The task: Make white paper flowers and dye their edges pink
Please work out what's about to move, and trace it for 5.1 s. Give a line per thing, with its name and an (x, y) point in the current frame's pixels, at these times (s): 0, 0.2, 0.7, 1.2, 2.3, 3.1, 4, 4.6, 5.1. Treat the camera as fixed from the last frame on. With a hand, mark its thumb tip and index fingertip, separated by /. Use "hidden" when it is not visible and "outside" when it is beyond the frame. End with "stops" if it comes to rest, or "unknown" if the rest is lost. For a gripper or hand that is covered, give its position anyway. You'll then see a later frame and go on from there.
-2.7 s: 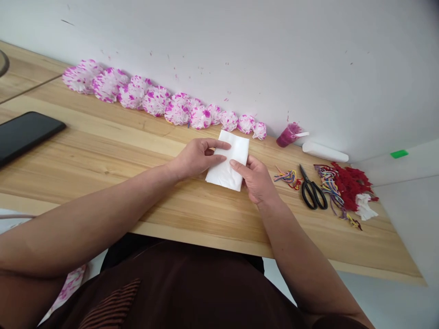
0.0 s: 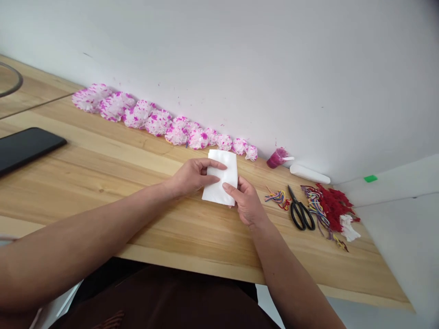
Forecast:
folded white tissue paper stack: (221, 178) (221, 179) (220, 179) (215, 165) (200, 143) (204, 147) (209, 152) (210, 153) (212, 155)
black-handled scissors: (298, 210) (298, 210) (298, 210) (295, 209) (244, 194) (229, 202) stops
left hand: (223, 181)/(225, 170) (224, 183)/(225, 175) (225, 184)/(224, 176) (220, 168)/(217, 157) (203, 146)/(203, 131) (206, 153)/(206, 136) (211, 161)/(210, 146) (212, 162)/(211, 147) (214, 164)/(213, 150)
right hand: (222, 184)/(224, 180) (226, 180)/(228, 181) (228, 178)/(230, 182) (305, 219)/(305, 214) (264, 186)/(222, 205) (239, 191)/(207, 211) (244, 186)/(209, 208) (243, 185)/(212, 210) (243, 184)/(211, 210)

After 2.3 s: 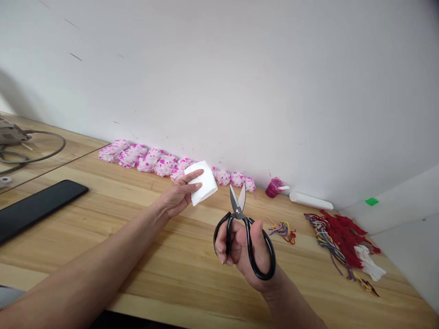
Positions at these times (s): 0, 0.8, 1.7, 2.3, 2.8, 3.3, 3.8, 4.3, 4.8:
folded white tissue paper stack: (202, 182) (205, 185) (210, 189) (210, 191) (212, 193) (215, 197) (215, 197) (213, 199) (216, 204)
black-handled scissors: (241, 230) (230, 239) (232, 236) stops
left hand: (204, 185)/(204, 171) (207, 191)/(206, 176) (211, 198)/(211, 184) (212, 199)/(211, 185) (214, 201)/(213, 188) (219, 207)/(217, 194) (217, 204)/(216, 193) (215, 199)/(211, 190) (218, 205)/(215, 195)
right hand: (258, 221)/(223, 243) (237, 227)/(209, 251) (242, 222)/(211, 246) (241, 220)/(215, 249) (241, 220)/(214, 249) (242, 219)/(216, 249) (238, 222)/(220, 252) (237, 222)/(215, 251) (240, 218)/(217, 249)

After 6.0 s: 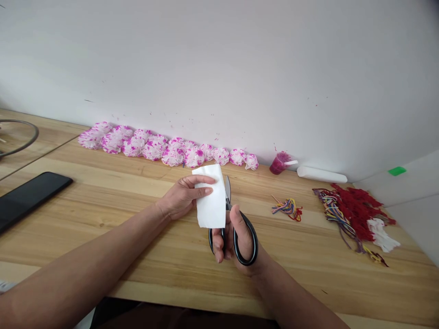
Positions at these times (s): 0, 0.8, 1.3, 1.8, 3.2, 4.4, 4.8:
folded white tissue paper stack: (211, 196) (209, 197) (211, 202) (211, 202) (212, 208) (216, 202) (217, 211)
black-handled scissors: (232, 222) (229, 225) (231, 221) (231, 223) (235, 220) (307, 212) (306, 228)
left hand: (215, 190)/(212, 181) (213, 187)/(210, 179) (216, 192)/(214, 183) (215, 192)/(213, 183) (220, 201)/(219, 193) (214, 190)/(220, 181) (215, 197)/(223, 191)
right hand: (236, 202)/(213, 233) (234, 205)/(213, 235) (236, 204)/(215, 238) (239, 204)/(215, 235) (239, 202)/(215, 230) (305, 212)/(307, 214) (293, 214)/(296, 209)

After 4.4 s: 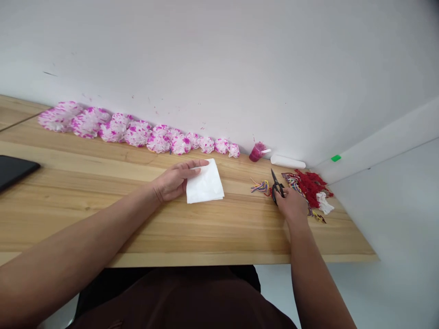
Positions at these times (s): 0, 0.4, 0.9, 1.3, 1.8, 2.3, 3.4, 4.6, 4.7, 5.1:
folded white tissue paper stack: (204, 183) (205, 191) (203, 192) (202, 196) (202, 196) (206, 196) (209, 198) (200, 227) (199, 231) (200, 237)
single white tissue sheet: hidden hidden hidden hidden hidden (213, 184) (277, 185) stops
left hand: (203, 172)/(208, 165) (204, 178)/(210, 174) (206, 179)/(211, 175) (210, 179)/(212, 179) (209, 182)/(213, 180) (208, 170)/(212, 174) (208, 200)/(213, 178) (185, 273)/(191, 246) (182, 268)/(187, 251) (181, 266)/(183, 268)
right hand: (275, 191)/(277, 192) (266, 192)/(269, 188) (221, 203)/(216, 203) (225, 206)/(217, 205) (218, 215)/(215, 218) (229, 195)/(231, 196) (288, 191)/(292, 191) (203, 269)/(206, 251) (205, 265)/(206, 256) (207, 264)/(206, 267)

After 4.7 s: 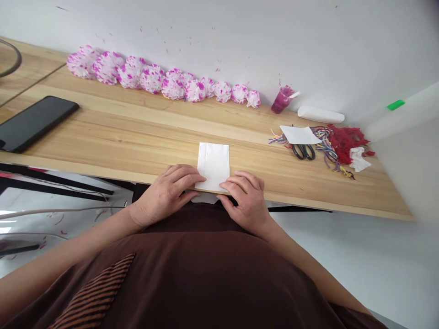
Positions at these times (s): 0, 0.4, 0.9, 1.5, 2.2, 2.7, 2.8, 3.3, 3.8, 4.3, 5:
left hand: (199, 193)/(203, 180) (198, 192)/(200, 191) (196, 194)/(198, 193) (196, 192)/(193, 194) (198, 191)/(194, 193) (196, 190)/(202, 189) (195, 190)/(202, 189) (198, 190)/(202, 190) (198, 190)/(202, 190) (199, 190)/(202, 190) (198, 192)/(200, 193)
right hand: (219, 195)/(220, 188) (221, 194)/(220, 195) (221, 196)/(219, 198) (220, 195)/(226, 203) (221, 193)/(226, 200) (222, 193)/(221, 194) (222, 194)/(221, 195) (221, 194)/(223, 195) (221, 195)/(225, 199) (222, 193)/(226, 198) (223, 195)/(221, 197)

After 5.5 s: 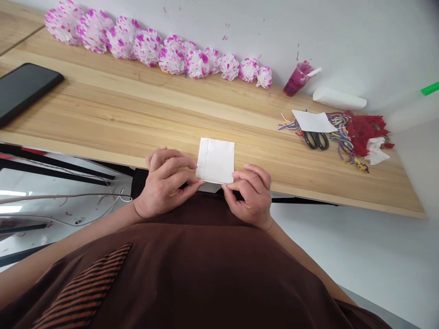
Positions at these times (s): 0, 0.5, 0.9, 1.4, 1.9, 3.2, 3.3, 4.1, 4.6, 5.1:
left hand: (200, 179)/(194, 183) (198, 178)/(205, 178) (199, 178)/(199, 180) (197, 178)/(195, 181) (202, 179)/(199, 179) (201, 180)/(197, 180) (201, 180)/(195, 181) (199, 178)/(199, 180) (199, 179)/(195, 181) (201, 179)/(204, 177)
right hand: (226, 183)/(230, 191) (227, 182)/(224, 183) (226, 184)/(226, 189) (227, 182)/(229, 188) (226, 182)/(226, 187) (224, 184)/(226, 189) (224, 184)/(228, 191) (225, 184)/(224, 187) (226, 183)/(228, 188) (224, 182)/(224, 184)

